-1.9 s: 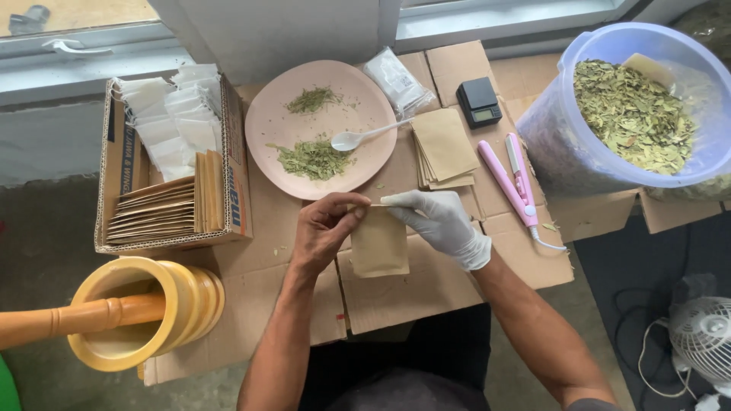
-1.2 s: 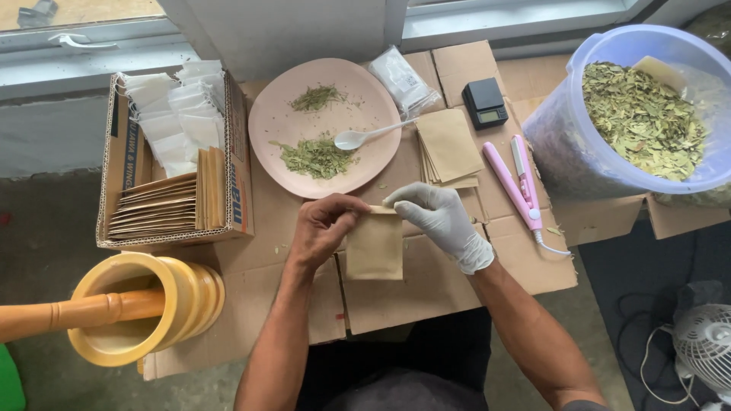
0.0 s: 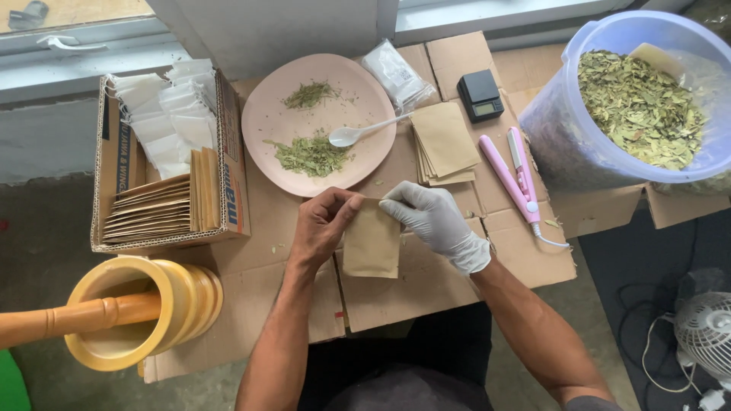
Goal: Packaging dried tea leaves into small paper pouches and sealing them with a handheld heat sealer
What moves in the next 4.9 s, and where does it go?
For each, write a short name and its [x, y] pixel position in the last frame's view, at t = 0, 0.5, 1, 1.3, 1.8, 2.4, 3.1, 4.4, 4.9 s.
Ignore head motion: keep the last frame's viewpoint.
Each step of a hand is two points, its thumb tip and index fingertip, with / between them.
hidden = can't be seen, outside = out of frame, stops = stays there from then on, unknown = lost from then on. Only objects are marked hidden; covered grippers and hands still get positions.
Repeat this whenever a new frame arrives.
brown paper pouch: [371, 237] [372, 224] [368, 218] [365, 215] [368, 196] [361, 201] [361, 203] [362, 203] [369, 207]
pink handheld heat sealer: [515, 178] [515, 178] [516, 174] [525, 171] [422, 180] [392, 183] [392, 181] [394, 185] [401, 192]
left hand: [363, 200]/[366, 202] [362, 194]/[369, 198] [349, 192]/[357, 196] [342, 192]/[352, 193] [355, 177]/[364, 174] [348, 175]/[356, 174] [350, 175]/[358, 175] [362, 192]/[363, 194] [364, 200]/[364, 198]
right hand: [383, 206]/[383, 207] [408, 183]/[408, 171] [493, 195]/[544, 157] [516, 191]/[540, 164] [417, 209]/[423, 157] [386, 196]/[392, 172] [386, 191]/[391, 174] [389, 191]/[386, 181] [403, 188]/[404, 208]

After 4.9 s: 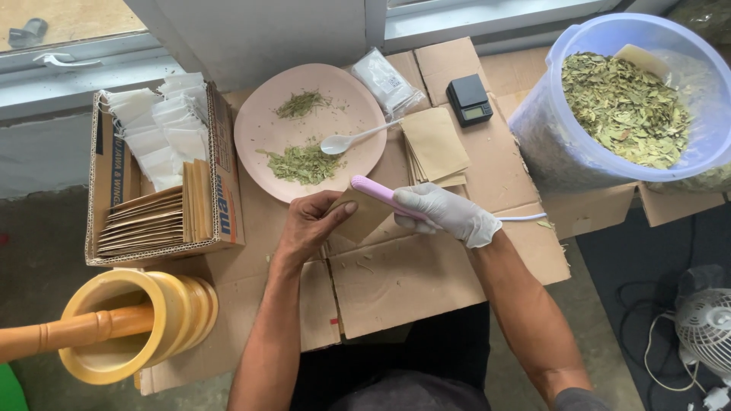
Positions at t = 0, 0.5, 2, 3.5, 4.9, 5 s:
brown paper pouch: [361, 213] [361, 215] [356, 207] [355, 203] [354, 197] [353, 197]
pink handheld heat sealer: [392, 198] [393, 199] [388, 186] stops
left hand: [355, 207]/[356, 204] [358, 209]/[358, 205] [343, 190]/[354, 187] [337, 184]/[347, 183] stops
right hand: [394, 194]/[396, 213] [396, 195]/[395, 213] [385, 197]/[388, 177] stops

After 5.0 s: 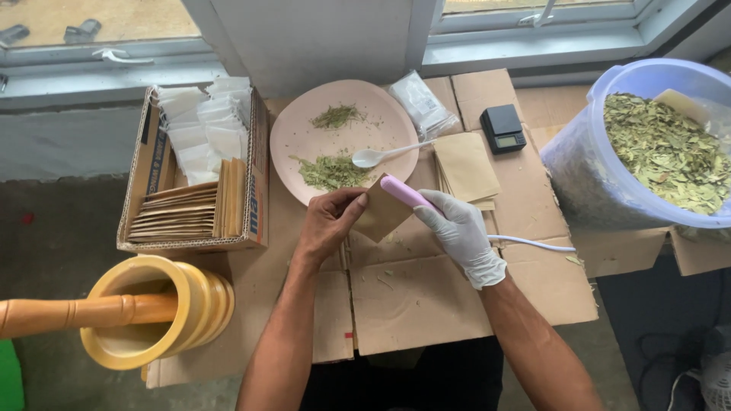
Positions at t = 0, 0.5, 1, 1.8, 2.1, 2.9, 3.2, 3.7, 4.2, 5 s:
brown paper pouch: [382, 210] [383, 207] [384, 208] [380, 213] [380, 211] [383, 210] [383, 207] [381, 204] [379, 203] [382, 192]
pink handheld heat sealer: [413, 200] [415, 199] [415, 200] [416, 202] [416, 202] [418, 201] [488, 166] [533, 186] [524, 194] [531, 202]
left hand: [364, 197]/[372, 193] [366, 195]/[374, 192] [369, 195]/[377, 193] [369, 200]/[377, 196] [370, 196]/[379, 193] [369, 197]/[377, 195] [367, 196]/[372, 193] [361, 193]/[367, 190] [356, 191]/[362, 188] [354, 185]/[364, 179]
right hand: [413, 209]/[416, 192] [414, 209]/[416, 193] [415, 210]/[417, 194] [415, 211]/[415, 197] [416, 211]/[414, 198] [412, 210]/[412, 191] [480, 181]/[494, 149] [526, 202]/[558, 170] [517, 210]/[547, 181] [396, 220]/[396, 211]

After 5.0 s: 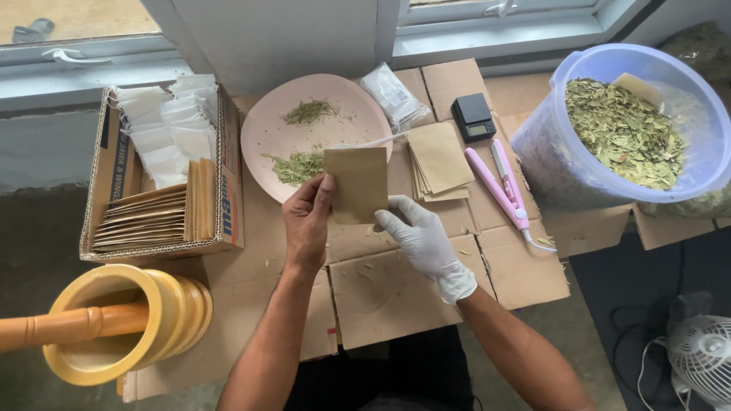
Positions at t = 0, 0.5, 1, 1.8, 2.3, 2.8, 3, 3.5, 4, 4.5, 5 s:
brown paper pouch: [356, 185] [362, 228] [347, 222] [137, 163] [154, 184] [158, 194] hidden hidden hidden hidden hidden
left hand: [327, 179]/[338, 173] [351, 223]/[367, 203] [305, 224]/[320, 227] [100, 146]/[123, 145] [126, 173]/[143, 176] [139, 191]/[143, 210] [126, 176]/[164, 149] [369, 203]/[392, 187] [383, 209]/[364, 233] [377, 207]/[364, 232] [376, 210]/[366, 232]
right hand: [372, 212]/[372, 204] [378, 229]/[382, 224] [366, 228]/[357, 221] [422, 213]/[415, 200] [423, 219]/[417, 205] [421, 224]/[415, 211] [420, 223]/[414, 211] [417, 216]/[409, 208] [391, 217]/[386, 216] stops

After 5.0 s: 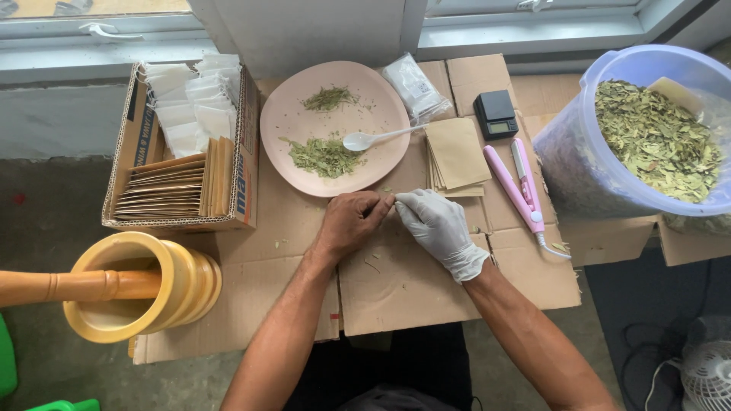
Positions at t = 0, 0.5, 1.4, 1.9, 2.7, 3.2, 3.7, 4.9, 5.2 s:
white filter tea bag: hidden hidden hidden [202, 133] [233, 57] [380, 165] [381, 187] [386, 202] [392, 207]
left hand: [388, 199]/[377, 220] [383, 200]/[374, 220] [202, 124]/[175, 115] [219, 134]/[193, 123] [225, 73]/[218, 61] [395, 187]/[378, 192] [368, 192]/[360, 162] [391, 223]/[358, 171] [384, 216]/[348, 169]
right hand: [401, 204]/[396, 202] [400, 205]/[394, 202] [399, 203]/[394, 200] [401, 203]/[395, 201] [404, 199]/[396, 195] [376, 213]/[387, 171] [382, 203]/[380, 190] [390, 185]/[392, 184] [398, 182]/[400, 181]

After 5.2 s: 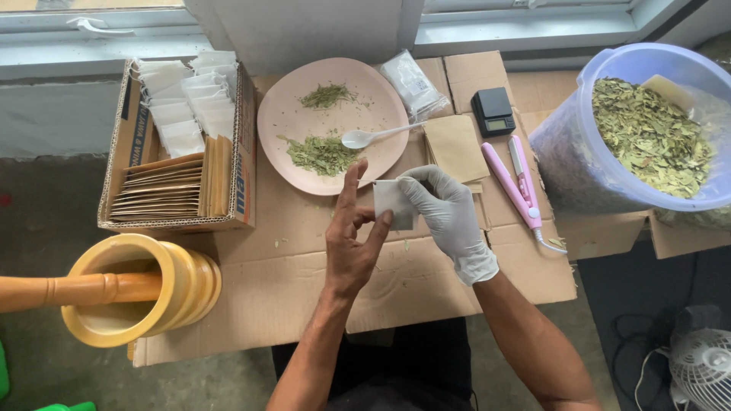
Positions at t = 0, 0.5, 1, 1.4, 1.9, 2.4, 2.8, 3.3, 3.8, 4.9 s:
pink handheld heat sealer: [517, 183] [515, 178] [532, 183] [484, 194] [440, 190] [434, 191] [430, 192] [413, 191] [402, 189] [400, 189]
white filter tea bag: [394, 204] [381, 180] [382, 161] [404, 186] [404, 198] [402, 200] [400, 200] [379, 191] [367, 188] [365, 188]
left hand: [386, 214]/[350, 167] [368, 185]/[343, 133] [374, 164]/[351, 112] [393, 190]/[375, 137] [399, 202]/[389, 150] [398, 201]/[392, 152] [393, 199]/[386, 151] [385, 193]/[375, 139] [380, 187]/[370, 134] [374, 194]/[369, 131]
right hand: [399, 179]/[401, 179] [500, 184]/[536, 154] [519, 202]/[547, 172] [478, 215]/[487, 163] [428, 212]/[433, 174] [422, 208]/[429, 181] [422, 205]/[426, 181] [402, 199]/[406, 179] [390, 195]/[394, 178] [390, 194]/[394, 176]

